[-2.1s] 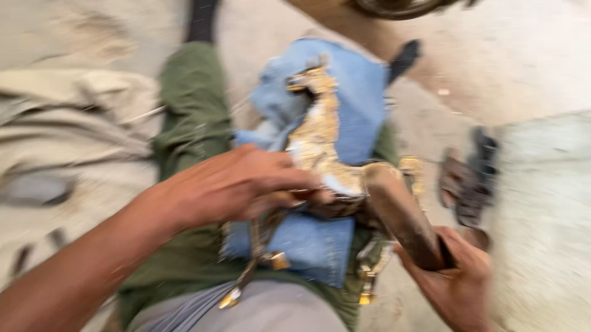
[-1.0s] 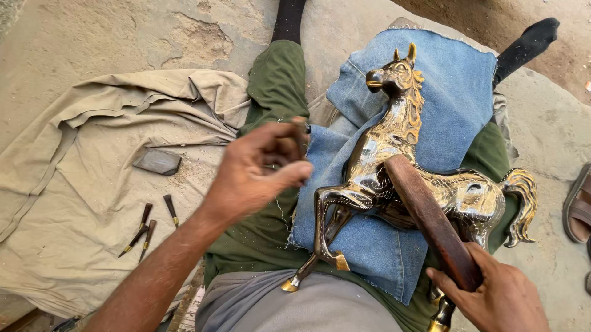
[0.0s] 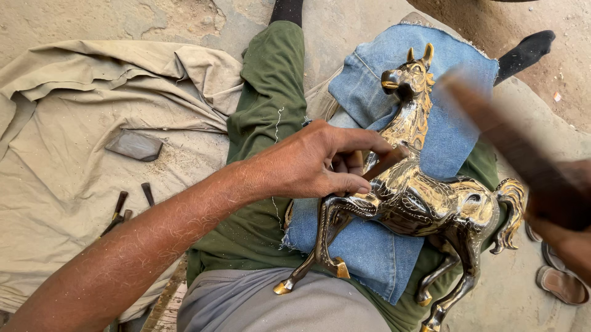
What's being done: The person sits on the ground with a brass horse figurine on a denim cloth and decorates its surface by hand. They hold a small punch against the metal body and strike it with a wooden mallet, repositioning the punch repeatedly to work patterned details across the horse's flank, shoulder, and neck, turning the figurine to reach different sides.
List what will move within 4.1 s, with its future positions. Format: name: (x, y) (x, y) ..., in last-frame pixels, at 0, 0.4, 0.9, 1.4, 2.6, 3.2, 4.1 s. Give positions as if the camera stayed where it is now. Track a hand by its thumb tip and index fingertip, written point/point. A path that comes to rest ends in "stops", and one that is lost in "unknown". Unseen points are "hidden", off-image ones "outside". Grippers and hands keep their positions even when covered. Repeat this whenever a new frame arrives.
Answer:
wooden mallet: (513, 148) (497, 183) (489, 190) (488, 184) (498, 202) (563, 185) (574, 196)
small brown punch: (384, 164) (381, 165) (377, 177) (377, 182) (391, 177) (386, 167) (427, 130)
left hand: (365, 193)/(396, 151) (366, 194)/(393, 148) (360, 202)/(393, 164) (356, 207)/(389, 169) (374, 212)/(398, 165) (378, 200)/(387, 158) (410, 157)/(430, 116)
right hand: (521, 217)/(530, 203) (516, 223)/(524, 204) (509, 239)/(523, 224) (503, 239)/(516, 221) (494, 269)/(505, 254) (499, 251)/(513, 233) (494, 248)/(513, 225)

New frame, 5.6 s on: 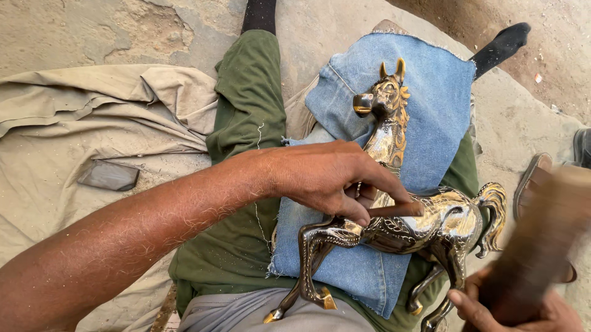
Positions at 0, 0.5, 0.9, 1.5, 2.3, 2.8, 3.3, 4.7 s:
wooden mallet: (534, 254) (503, 268) (460, 256) (515, 274) (509, 257) (475, 252) (441, 262) (497, 240)
small brown punch: (394, 211) (394, 208) (393, 213) (427, 224) (429, 232) (427, 231) (424, 230) (418, 227)
brass horse figurine: (399, 221) (399, 221) (399, 221) (418, 236) (414, 235) (408, 237) stops
left hand: (361, 230)/(414, 203) (362, 230)/(407, 198) (370, 233)/(412, 201) (402, 245)/(434, 208) (404, 241)/(438, 223) (399, 242)/(431, 222) (393, 243)/(426, 220) (395, 243)/(418, 223)
right hand: (453, 300)/(477, 294) (463, 296)/(485, 288) (460, 313)/(480, 295) outside/(465, 290) (459, 305)/(474, 275) (453, 315)/(466, 291) (443, 322)/(456, 299) (465, 297)/(478, 287)

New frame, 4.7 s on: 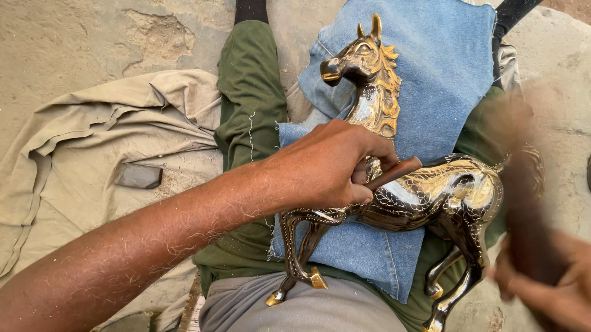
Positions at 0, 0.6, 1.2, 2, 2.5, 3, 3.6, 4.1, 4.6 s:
wooden mallet: (526, 198) (485, 199) (567, 226) (560, 184) (572, 176) (585, 191) (477, 201) (547, 321) (510, 212)
small brown punch: (393, 173) (389, 174) (386, 172) (380, 170) (378, 170) (374, 169) (371, 173) (401, 210) (410, 214)
brass horse figurine: (399, 194) (399, 194) (399, 194) (399, 194) (399, 194) (399, 194) (399, 194) (401, 206) (402, 209)
left hand: (367, 193)/(393, 169) (361, 199)/(389, 168) (361, 201)/(390, 162) (356, 196)/(379, 164) (354, 198)/(382, 164) (352, 199)/(377, 162) (349, 207)/(378, 160) (380, 234)/(410, 198) (390, 237)/(427, 205)
right hand: (488, 267)/(505, 255) (485, 270)/(503, 252) (506, 252)/(527, 243) (494, 244)/(514, 232) (500, 270)/(511, 244) (521, 246)/(523, 235) (491, 280)/(510, 259) outside/(509, 292) (459, 289)/(483, 264)

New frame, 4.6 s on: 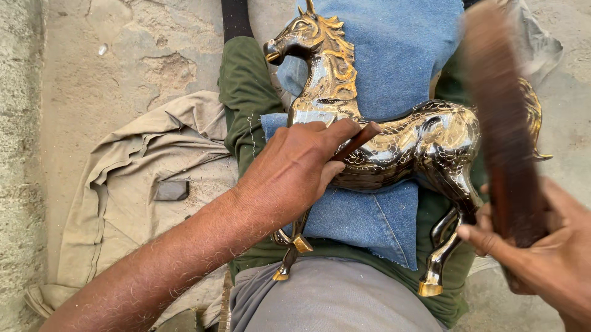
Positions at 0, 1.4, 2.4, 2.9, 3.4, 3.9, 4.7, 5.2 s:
wooden mallet: (503, 134) (534, 108) (509, 165) (496, 136) (499, 127) (503, 148) (569, 131) (543, 92)
small brown punch: (356, 141) (351, 140) (224, 177) (199, 158) (223, 133) (255, 116) (260, 133) (263, 124)
brass horse figurine: (377, 152) (361, 139) stops
left hand: (346, 169)/(369, 127) (337, 169)/(356, 125) (240, 184)/(230, 167) (216, 185)/(209, 159) (233, 164)/(229, 129) (247, 155)/(266, 116) (247, 171)/(267, 119) (252, 166)/(270, 111)
right hand: (463, 228)/(488, 198) (454, 170)/(477, 150) (460, 193)/(475, 185) (460, 177)/(465, 174) (480, 171)/(467, 170) (449, 180)/(467, 145) (495, 156)/(514, 134) (481, 140)/(506, 92)

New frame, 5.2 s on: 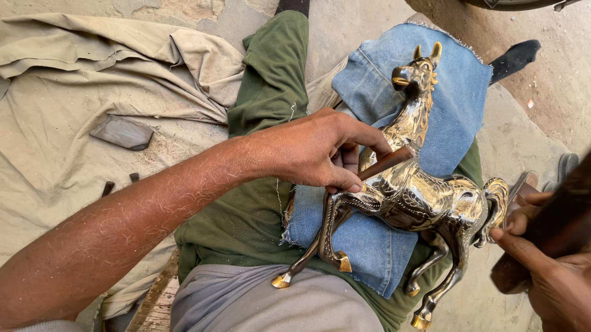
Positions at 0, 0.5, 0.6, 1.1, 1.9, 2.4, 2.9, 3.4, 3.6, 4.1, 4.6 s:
wooden mallet: (549, 226) (467, 205) (549, 198) (558, 297) outside (572, 307) (533, 266) (523, 313) (469, 284) (491, 278) (484, 222)
small brown punch: (386, 162) (391, 168) (403, 157) (411, 199) (355, 201) (402, 215) (407, 191) (410, 208) (405, 220) (410, 209) (396, 193)
left hand: (357, 194)/(392, 153) (362, 194)/(403, 156) (383, 194)/(417, 141) (381, 217)/(434, 195) (338, 213)/(368, 197) (366, 217)/(410, 208) (381, 209)/(427, 189) (374, 218)/(432, 200) (370, 221)/(428, 208) (376, 216)/(419, 199) (372, 209)/(403, 185)
right hand: (494, 235)/(525, 213) (485, 259)/(494, 235) (481, 251)/(500, 235) (476, 291)/(499, 287) (485, 304)/(514, 306) (489, 296)/(511, 301) (470, 299)/(490, 280) (438, 299)/(459, 309) (420, 313)/(443, 314) (421, 316)/(439, 315) (454, 277)/(472, 271)

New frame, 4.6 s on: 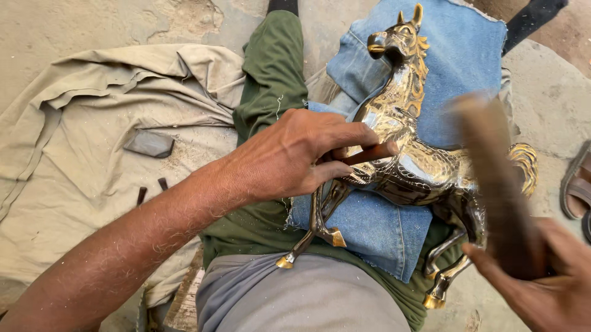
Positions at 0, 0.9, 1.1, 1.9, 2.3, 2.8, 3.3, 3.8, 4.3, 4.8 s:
wooden mallet: (499, 184) (517, 277) (519, 157) (452, 187) (466, 188) (515, 214) (473, 153) (456, 170) (428, 171) (502, 170)
small brown punch: (369, 154) (365, 140) (367, 142) (370, 155) (369, 155) (363, 151) (356, 153) (347, 153) (348, 162) (345, 160)
left hand: (349, 174)/(374, 144) (349, 166)/(371, 127) (355, 163)/(375, 128) (348, 168)/(390, 142) (351, 172)/(373, 143) (346, 172)/(372, 140) (342, 180)/(363, 140) (341, 178)/(355, 134) (340, 183)/(353, 145) (335, 185)/(343, 145)
right hand: (469, 248)/(492, 241) (476, 257)/(491, 255) (475, 240)/(490, 219) (472, 233)/(485, 224) (474, 227)/(483, 214) (481, 215)/(490, 204) (476, 219)/(484, 193) (476, 217)/(477, 189) (465, 214)/(473, 192) (478, 216)/(489, 194)

